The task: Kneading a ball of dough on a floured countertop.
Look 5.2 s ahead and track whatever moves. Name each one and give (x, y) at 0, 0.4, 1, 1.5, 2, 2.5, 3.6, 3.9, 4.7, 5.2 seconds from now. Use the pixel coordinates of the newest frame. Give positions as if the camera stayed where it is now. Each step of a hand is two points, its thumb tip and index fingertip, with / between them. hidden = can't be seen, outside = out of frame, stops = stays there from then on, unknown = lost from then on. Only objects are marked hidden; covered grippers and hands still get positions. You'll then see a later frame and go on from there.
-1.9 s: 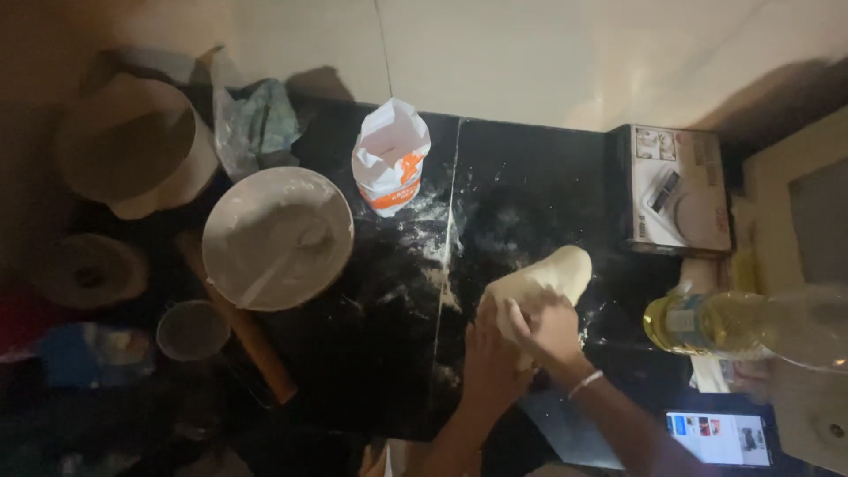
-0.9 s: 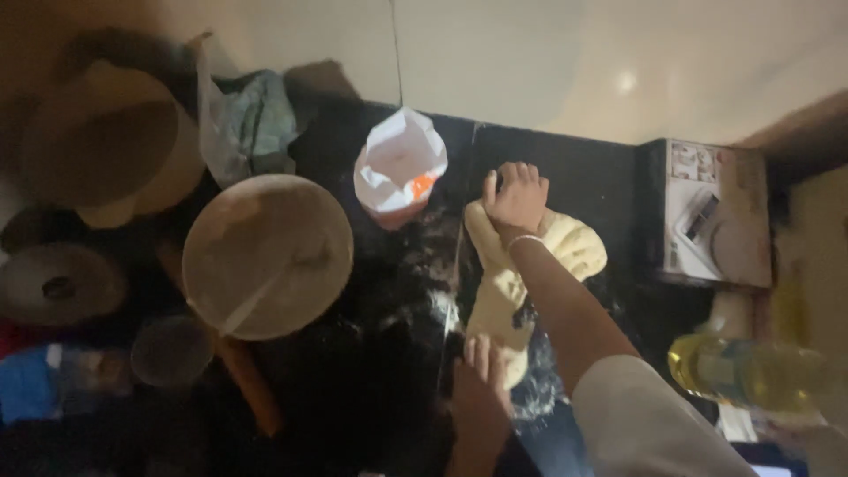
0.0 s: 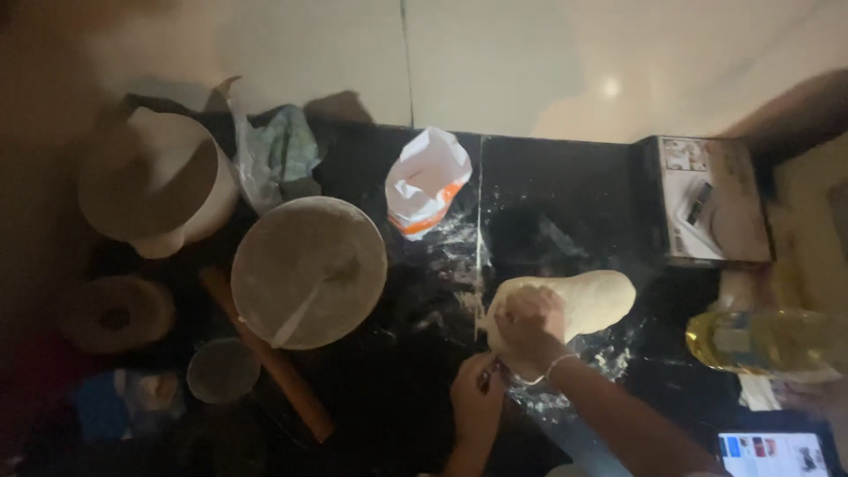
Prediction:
pale ball of dough: (556, 309) (540, 270) (596, 346) (618, 342) (626, 334) (597, 273) (592, 345) (602, 335) (575, 244) (572, 301)
left hand: (496, 378)/(495, 358) (479, 369)/(482, 351) (557, 317)/(535, 293) (640, 259)/(616, 262) (635, 331)/(621, 304) (593, 214)/(582, 226) (619, 341)/(602, 318) (635, 345)/(611, 317) (590, 194)/(575, 200) (607, 238)/(574, 250)
right hand: (503, 305)/(513, 313) (492, 237)/(501, 235) (558, 316)/(545, 333) (645, 262)/(622, 271) (630, 338)/(629, 327) (602, 219)/(598, 219) (618, 346)/(600, 320) (600, 346)/(609, 311) (604, 199)/(601, 226) (604, 307)/(604, 305)

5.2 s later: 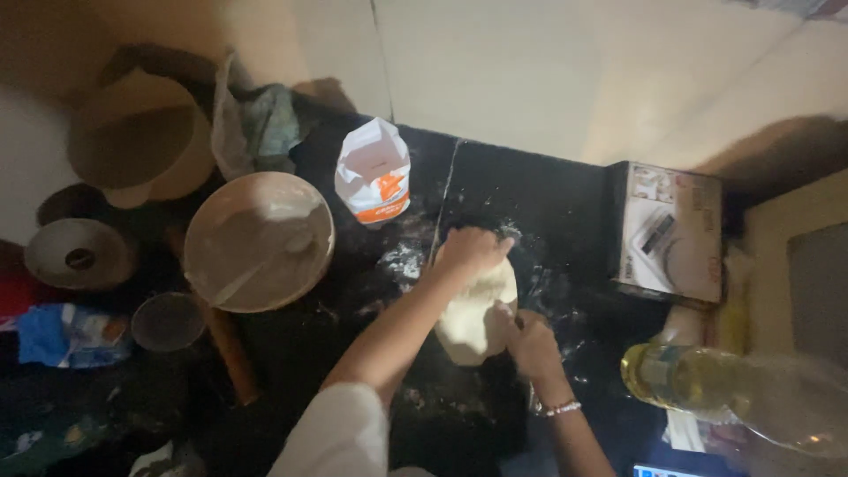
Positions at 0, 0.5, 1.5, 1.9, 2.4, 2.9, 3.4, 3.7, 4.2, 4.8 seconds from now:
pale ball of dough: (477, 305) (490, 363) (485, 268) (462, 301) (471, 364) (491, 320) (491, 267) (481, 277) (460, 368) (478, 340)
left hand: (514, 248)/(491, 257) (505, 347)/(497, 332) (513, 219)/(503, 222) (523, 323)/(514, 304) (474, 339)/(464, 307) (502, 311)/(486, 286) (518, 224)/(509, 210) (517, 233)/(494, 220) (481, 351)/(462, 377) (505, 337)/(497, 310)
right hand: (504, 315)/(511, 316) (494, 349)/(496, 334) (521, 245)/(521, 251) (539, 292)/(528, 299) (484, 368)/(495, 336) (507, 329)/(511, 309) (519, 270)/(524, 280) (503, 290)/(506, 300) (501, 402)/(522, 361) (499, 346)/(504, 325)

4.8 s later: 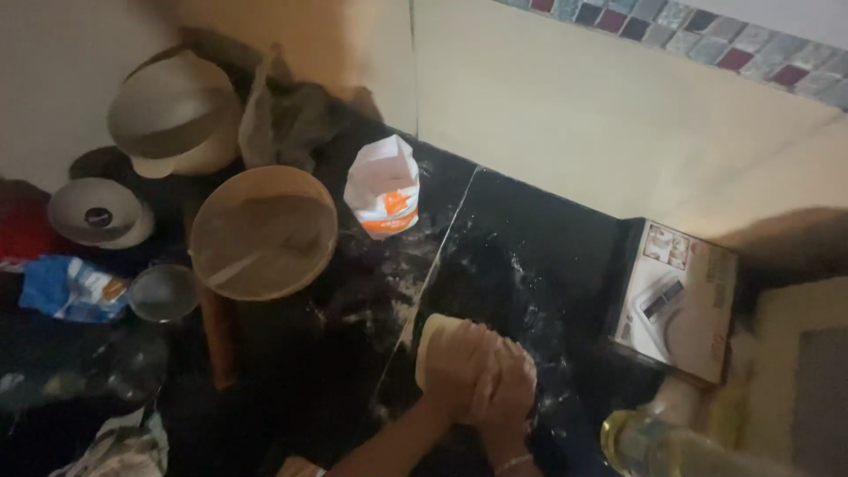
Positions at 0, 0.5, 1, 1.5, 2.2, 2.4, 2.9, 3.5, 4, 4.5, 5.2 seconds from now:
pale ball of dough: (466, 360) (492, 296) (455, 317) (422, 420) (475, 314) (486, 287) (456, 319) (423, 396) (452, 383) (490, 291) (433, 393)
left hand: (495, 362)/(491, 334) (529, 267)/(521, 266) (501, 274)/(493, 271) (430, 384)/(424, 388) (501, 291)/(488, 280) (511, 253)/(499, 254) (504, 320)/(497, 305) (386, 426)/(398, 405) (462, 387)/(448, 353) (489, 253)/(487, 244) (448, 427)/(448, 434)
right hand: (484, 371)/(494, 350) (533, 275)/(533, 283) (481, 353)/(486, 353) (421, 411)/(434, 378) (506, 305)/(509, 292) (518, 271)/(517, 267) (492, 346)/(490, 350) (417, 384)/(439, 342) (455, 407)/(479, 373) (517, 279)/(522, 272) (464, 374)/(453, 353)

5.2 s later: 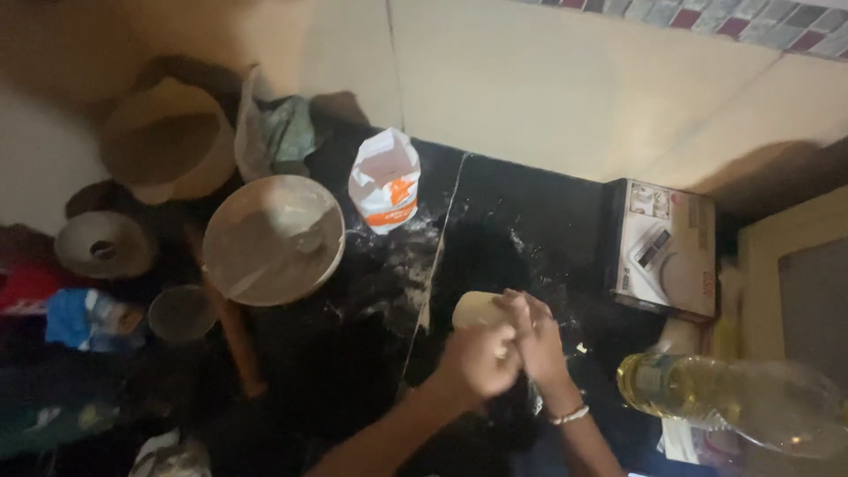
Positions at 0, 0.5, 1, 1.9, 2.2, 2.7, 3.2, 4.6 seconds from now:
pale ball of dough: (490, 325) (503, 327) (518, 238) (481, 333) (475, 343) (509, 310) (508, 243) (478, 329)
left hand: (510, 348)/(511, 353) (509, 342)/(500, 307) (520, 216)/(509, 212) (526, 414)/(516, 394) (473, 354)/(474, 341) (502, 290)/(500, 270) (518, 196)/(503, 204) (436, 317)/(459, 319)
right hand: (515, 303)/(498, 293) (507, 346)/(529, 312) (540, 216)/(544, 212) (469, 317)/(469, 284) (471, 359)/(477, 315) (493, 318)/(495, 294) (525, 214)/(532, 217) (508, 347)/(516, 314)

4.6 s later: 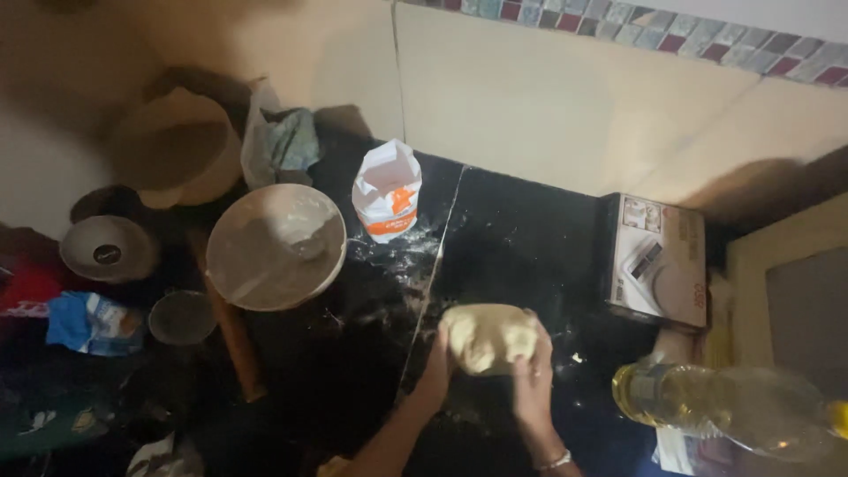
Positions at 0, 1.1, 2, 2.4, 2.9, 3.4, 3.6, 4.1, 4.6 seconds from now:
pale ball of dough: (489, 338) (454, 341) (502, 321) (440, 311) (440, 320) (558, 331) (564, 298) (436, 345) (391, 273)
left hand: (446, 326)/(468, 328) (421, 329)/(415, 301) (514, 327)/(504, 313) (337, 381)/(347, 367) (377, 365)/(373, 339) (589, 330)/(580, 299) (592, 279)/(570, 272) (399, 396)/(398, 377) (336, 371)/(328, 348)
right hand: (521, 355)/(528, 322) (445, 400)/(444, 350) (519, 384)/(552, 341) (407, 321)/(426, 280) (431, 330)/(436, 307) (593, 439)/(593, 422) (596, 428)/(605, 405) (413, 384)/(443, 337) (375, 268)/(376, 250)

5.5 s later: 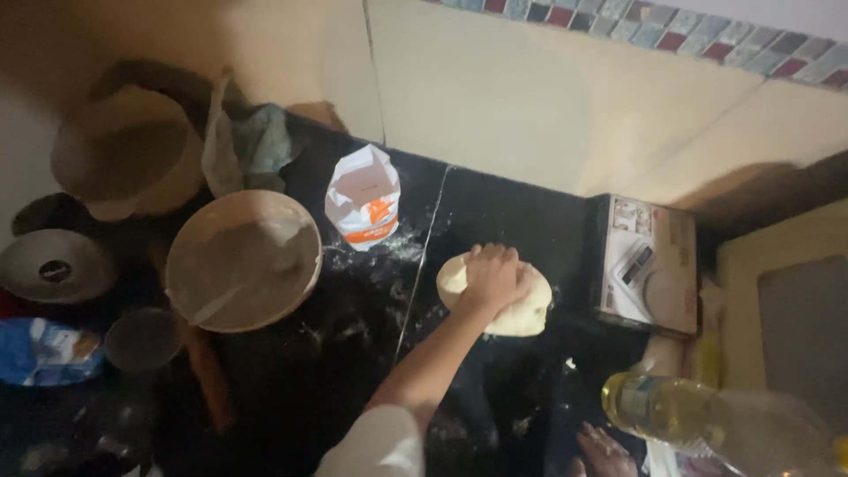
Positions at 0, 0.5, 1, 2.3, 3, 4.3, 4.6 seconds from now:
pale ball of dough: (496, 294) (427, 355) (408, 289) (450, 370) (320, 354) (446, 370) (449, 357)
left hand: (524, 268)/(509, 265) (346, 439)/(346, 413) (298, 438)/(295, 419) (436, 412)/(421, 399) (269, 381)/(267, 365) (440, 367)/(434, 344) (448, 374)/(434, 362)
right hand: (573, 458)/(580, 434) (395, 390)/(398, 368) (404, 276)/(409, 277) (477, 395)/(493, 362) (297, 358)/(306, 326) (446, 386)/(449, 363) (451, 378)/(460, 359)

